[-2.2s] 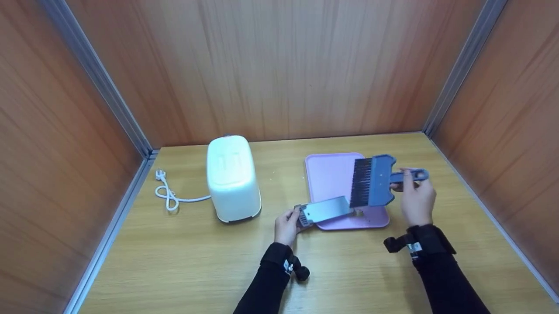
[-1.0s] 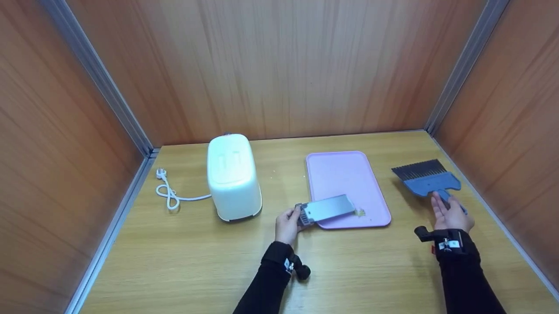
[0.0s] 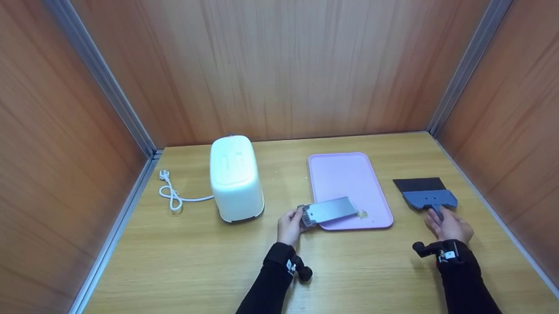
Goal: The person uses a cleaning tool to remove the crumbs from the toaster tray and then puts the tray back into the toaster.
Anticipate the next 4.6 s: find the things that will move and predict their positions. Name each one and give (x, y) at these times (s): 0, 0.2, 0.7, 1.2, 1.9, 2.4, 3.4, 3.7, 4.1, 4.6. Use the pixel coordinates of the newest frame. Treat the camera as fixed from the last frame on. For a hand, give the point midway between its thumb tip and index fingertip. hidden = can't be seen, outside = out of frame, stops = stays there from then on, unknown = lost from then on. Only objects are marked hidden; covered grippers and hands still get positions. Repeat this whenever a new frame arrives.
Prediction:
right hand: (437, 208) (434, 210) (439, 215) (438, 221) (437, 222) (439, 223) (438, 216) (422, 214) (387, 216) (334, 220)

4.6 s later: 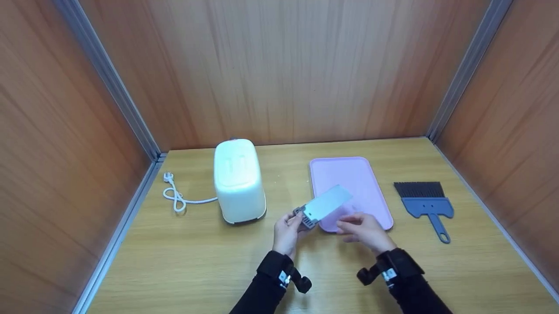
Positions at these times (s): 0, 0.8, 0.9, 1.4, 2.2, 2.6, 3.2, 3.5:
metal crumb tray with dark handle: (325, 205) (328, 204) (329, 205) (326, 205) (315, 209) (307, 213) (298, 218) (295, 221)
left hand: (298, 213) (304, 218) (306, 218) (300, 219) (251, 219) (219, 210) (209, 182) (214, 175)
right hand: (335, 222) (316, 221) (316, 222) (317, 222) (310, 225) (304, 230) (295, 236) (293, 239)

